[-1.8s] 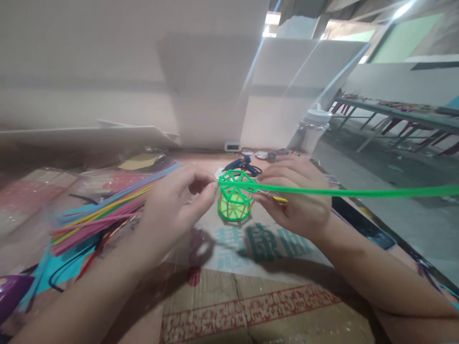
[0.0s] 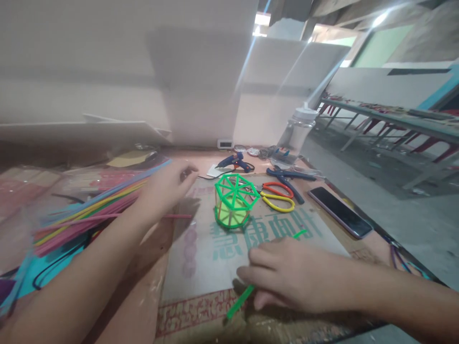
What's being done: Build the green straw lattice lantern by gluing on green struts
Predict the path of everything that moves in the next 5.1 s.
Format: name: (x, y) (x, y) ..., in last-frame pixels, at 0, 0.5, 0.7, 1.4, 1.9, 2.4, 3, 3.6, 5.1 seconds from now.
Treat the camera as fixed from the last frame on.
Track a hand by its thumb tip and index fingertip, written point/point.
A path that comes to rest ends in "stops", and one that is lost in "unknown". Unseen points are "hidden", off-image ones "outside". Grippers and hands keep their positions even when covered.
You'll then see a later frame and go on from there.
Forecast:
green lattice lantern frame: (235, 201) (236, 200) (235, 202) (227, 193) (225, 190) (228, 192) stops
long green craft stem: (263, 275) (268, 185) (274, 188) (258, 174) (242, 187) (236, 199) stops
left hand: (195, 174)/(195, 172) (217, 190)/(222, 181) (218, 191)/(221, 184) (207, 183)/(212, 179) (211, 184)/(217, 182) (213, 196)/(221, 199) (215, 195)/(222, 198) (207, 186)/(221, 183) (221, 197)/(223, 199)
right hand: (251, 306)/(249, 283) (252, 189)/(243, 183) (250, 180)/(251, 187) (258, 177)/(252, 184) (253, 183)/(243, 186) (247, 196)/(240, 199) (249, 198)/(240, 203) (250, 196)/(239, 195) (246, 203)/(241, 205)

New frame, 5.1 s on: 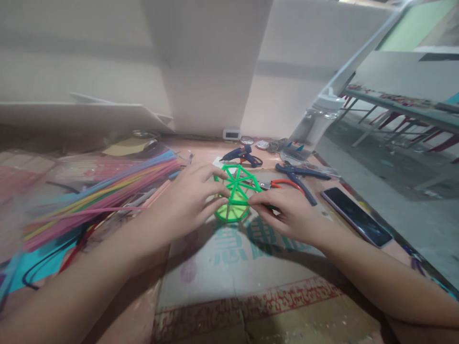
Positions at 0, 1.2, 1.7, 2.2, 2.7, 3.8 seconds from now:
left hand: (226, 198)/(228, 199) (224, 197)/(226, 198) (225, 197)/(231, 197) (226, 198)/(233, 202) (226, 201)/(233, 203) (246, 213)/(261, 200)
right hand: (255, 205)/(248, 207) (260, 198)/(250, 200) (255, 203)/(247, 205) (256, 202)/(248, 204) (257, 205)/(251, 206) (260, 191)/(258, 196)

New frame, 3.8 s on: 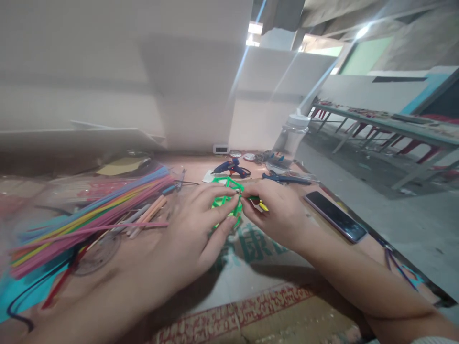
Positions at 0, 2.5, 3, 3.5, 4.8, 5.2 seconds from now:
long green craft stem: hidden hidden (240, 185) hidden (256, 191) (256, 191)
short green strut: hidden hidden (211, 190) (200, 184) (207, 190) (209, 194)
scissors with red and yellow handles: (260, 202) (253, 220) (264, 194) (271, 194) (256, 185) (256, 185)
right hand: (243, 197)/(242, 201) (234, 227)/(227, 207) (245, 197)/(246, 186) (267, 195)/(261, 186) (244, 174)/(243, 165) (234, 171)/(235, 170)

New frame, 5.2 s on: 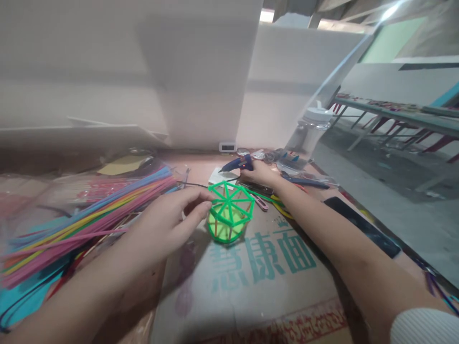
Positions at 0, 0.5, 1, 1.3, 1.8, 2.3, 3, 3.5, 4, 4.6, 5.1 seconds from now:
short green strut: (214, 202) (203, 200) (217, 202) (222, 206) stops
blue hot glue gun: (239, 163) (283, 156) (282, 197) (277, 206) (273, 209) (274, 208) (274, 212) hidden hidden (278, 218) (296, 162)
left hand: (211, 203)/(214, 207) (197, 198)/(203, 207) (214, 203)/(214, 213) (217, 207)/(217, 214) (217, 207)/(215, 214) (217, 207)/(215, 213) (217, 208)/(214, 215) (217, 207)/(212, 216) (216, 208)/(212, 216) (216, 207)/(213, 216) (218, 208)/(217, 217)
right hand: (242, 172)/(242, 170) (270, 172)/(266, 168) (278, 217)/(275, 215) (281, 222)/(283, 225) (283, 228)/(289, 223) (282, 236)/(277, 223) (279, 241)/(289, 227) unknown

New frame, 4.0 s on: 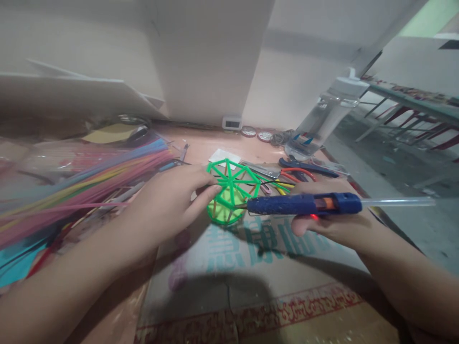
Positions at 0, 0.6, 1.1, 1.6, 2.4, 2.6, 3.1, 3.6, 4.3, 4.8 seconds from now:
short green strut: (222, 184) (223, 186) (225, 186) (226, 187) (220, 183) (223, 183) (244, 206) (239, 208) stops
blue hot glue gun: hidden (308, 208) (359, 130) (230, 138) (236, 140) stops
left hand: (217, 189)/(211, 197) (217, 188)/(213, 197) (219, 189)/(216, 199) (219, 189)/(218, 198) (212, 181)/(210, 188) (214, 183)/(215, 189) (238, 208)/(236, 212) (220, 203)/(227, 200) (224, 204)/(227, 206) (226, 204)/(227, 205)

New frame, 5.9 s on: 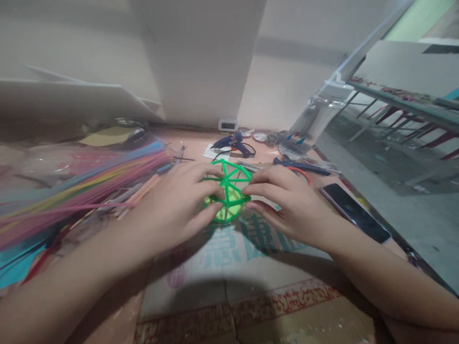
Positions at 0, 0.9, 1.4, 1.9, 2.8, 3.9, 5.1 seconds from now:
short green strut: (236, 202) (233, 204) (234, 203) (230, 205) (226, 205) hidden hidden
blue hot glue gun: (231, 141) (231, 141) (231, 141) (231, 141) (259, 133) (308, 180) (289, 189)
left hand: (219, 202)/(223, 204) (221, 203)/(224, 206) (218, 203)/(221, 205) (206, 197)/(209, 202) (208, 181)/(205, 189) (231, 203)/(225, 203) (226, 196)/(220, 202)
right hand: (248, 202)/(242, 198) (246, 203)/(235, 203) (263, 181)/(257, 184) (260, 157)/(258, 147) (249, 149)/(245, 147) (299, 199)/(281, 199) (279, 209)/(285, 201)

